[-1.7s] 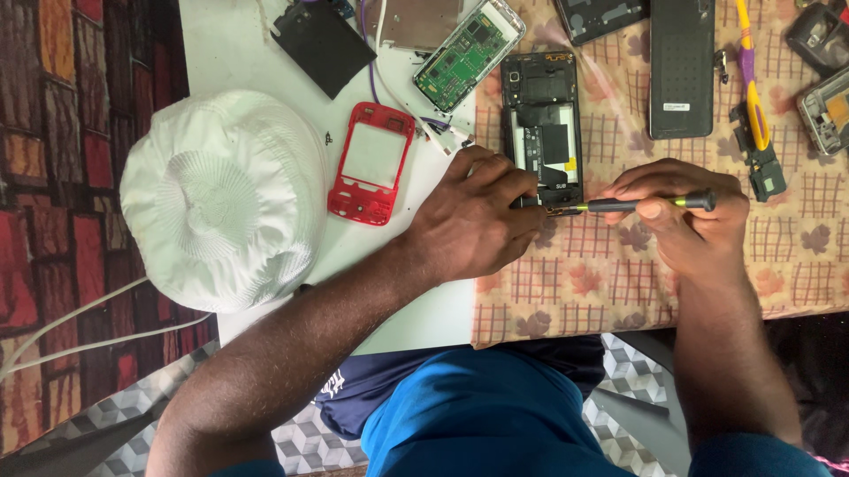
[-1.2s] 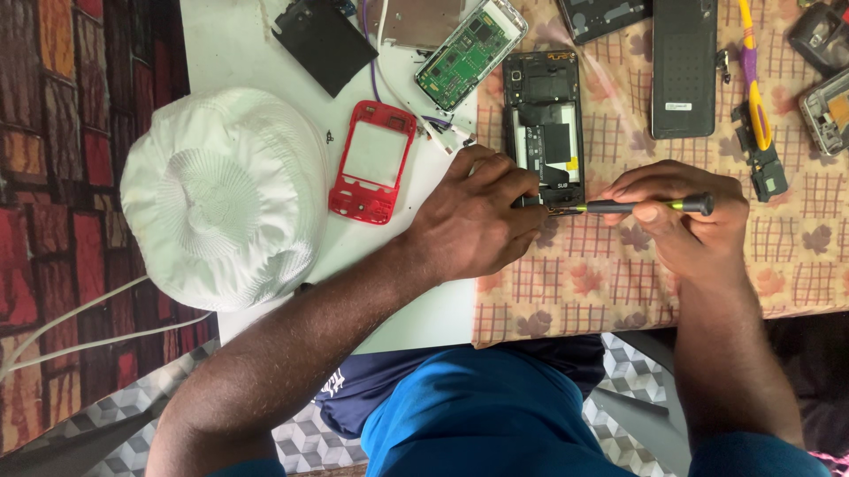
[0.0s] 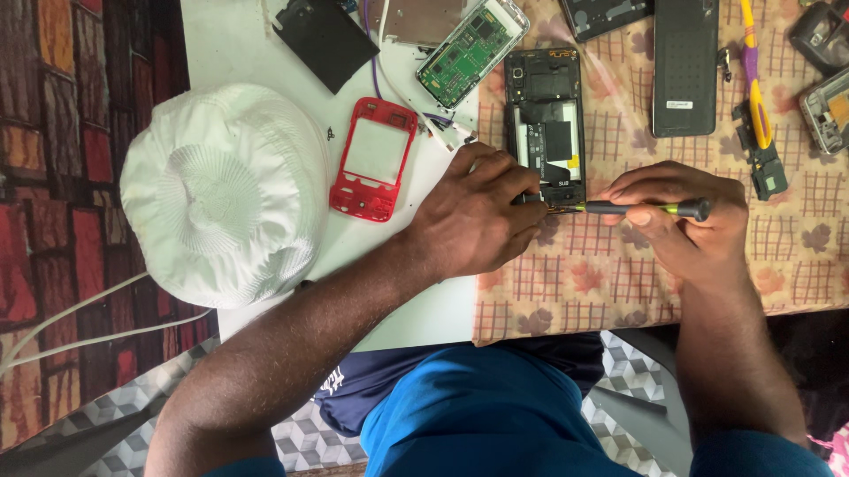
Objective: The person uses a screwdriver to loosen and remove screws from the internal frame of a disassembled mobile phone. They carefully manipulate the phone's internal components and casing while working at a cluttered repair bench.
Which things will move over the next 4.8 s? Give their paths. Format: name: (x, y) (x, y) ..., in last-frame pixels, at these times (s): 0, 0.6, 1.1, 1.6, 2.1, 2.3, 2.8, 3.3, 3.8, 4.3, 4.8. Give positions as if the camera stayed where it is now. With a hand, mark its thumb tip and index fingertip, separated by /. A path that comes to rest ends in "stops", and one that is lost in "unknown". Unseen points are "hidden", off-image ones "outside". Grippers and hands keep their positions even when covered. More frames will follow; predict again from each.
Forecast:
black and green screwdriver: (633, 208) (637, 210) (644, 214) (642, 214) (640, 213) (639, 212) (637, 216) (634, 205) (605, 204) stops
left hand: (530, 233)/(534, 213) (515, 211)/(531, 196) (488, 188)/(506, 163) (493, 190)/(507, 168) (494, 191)/(508, 168) (495, 192)/(509, 169) (496, 193)/(509, 170) (510, 225)/(522, 194) stops
right hand: (631, 209)/(621, 195) (636, 212)/(625, 197) (640, 217)/(632, 197) (639, 217)/(629, 202) (637, 217)/(627, 200) (635, 215)/(627, 200) (623, 217)/(625, 201) (624, 202)/(675, 163) (605, 211)/(660, 174) (595, 212)/(671, 190) (586, 211)/(658, 191)

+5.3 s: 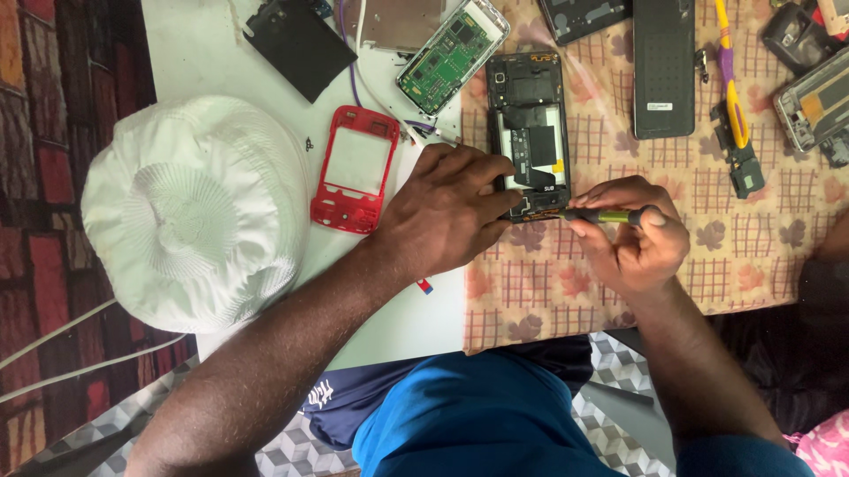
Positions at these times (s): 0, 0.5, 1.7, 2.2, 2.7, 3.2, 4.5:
right hand: (574, 220)/(646, 207) (584, 226)/(651, 217) (584, 228)/(656, 217) (592, 232)/(651, 219) (596, 232)/(659, 219) (596, 225)/(661, 211) (582, 224)/(650, 211)

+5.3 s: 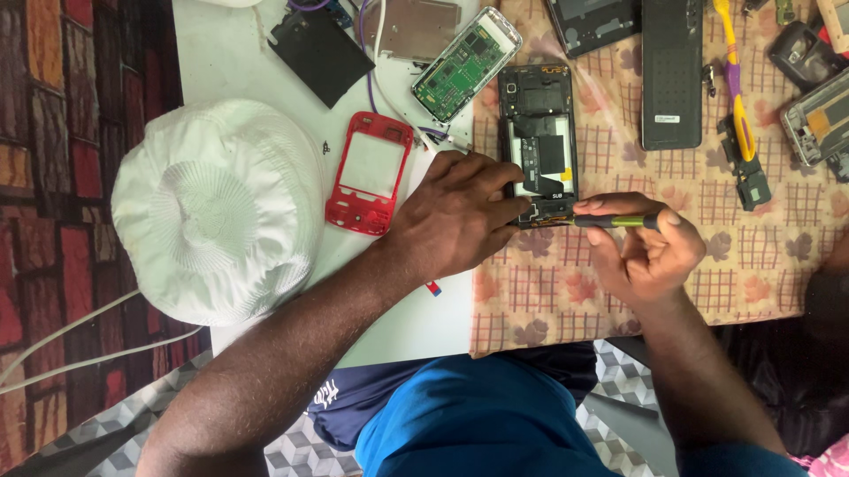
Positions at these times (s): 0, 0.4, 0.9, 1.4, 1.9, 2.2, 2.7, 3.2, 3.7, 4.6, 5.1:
black and green screwdriver: (606, 221) (611, 215) (602, 221) (596, 219) (595, 223) (602, 223) (613, 220) (602, 218) (612, 218) (697, 204) (692, 232)
right hand: (591, 230)/(662, 213) (600, 222)/(673, 206) (590, 223)/(668, 210) (592, 230)/(662, 217) (595, 228)/(662, 209) (593, 227)/(662, 206) (587, 218)/(648, 192) (593, 222)/(627, 190) (584, 222)/(642, 190) (645, 197)/(706, 165) (657, 135)/(682, 120)

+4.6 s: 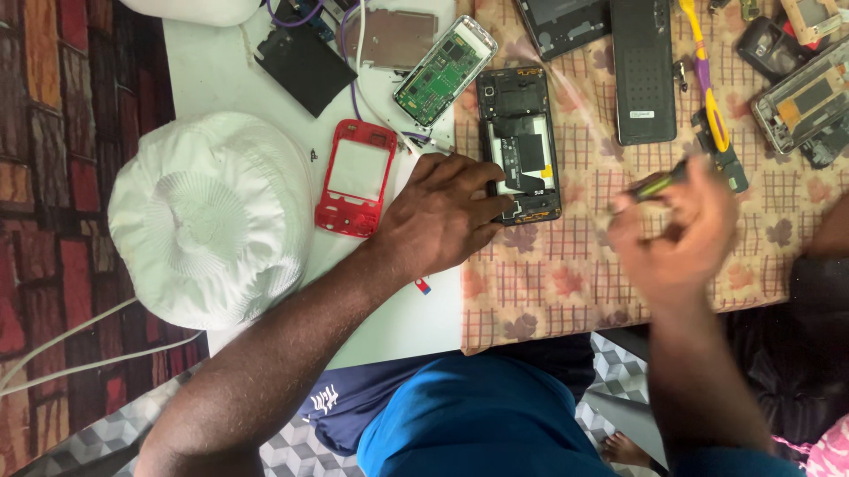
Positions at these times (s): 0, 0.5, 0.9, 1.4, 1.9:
black and green screwdriver: (647, 189) (645, 216) stops
glossy phone back cover: (643, 70) (643, 70) (656, 54) (669, 86) (558, 143)
left hand: (494, 232)/(507, 203) (498, 229)/(504, 201) (497, 221)/(499, 196) (498, 221)/(500, 193) (492, 214)/(487, 174)
right hand: (627, 191)/(680, 156) (637, 131)/(661, 115) (645, 106)/(669, 99) (715, 119)/(715, 103) (593, 155)/(598, 123)

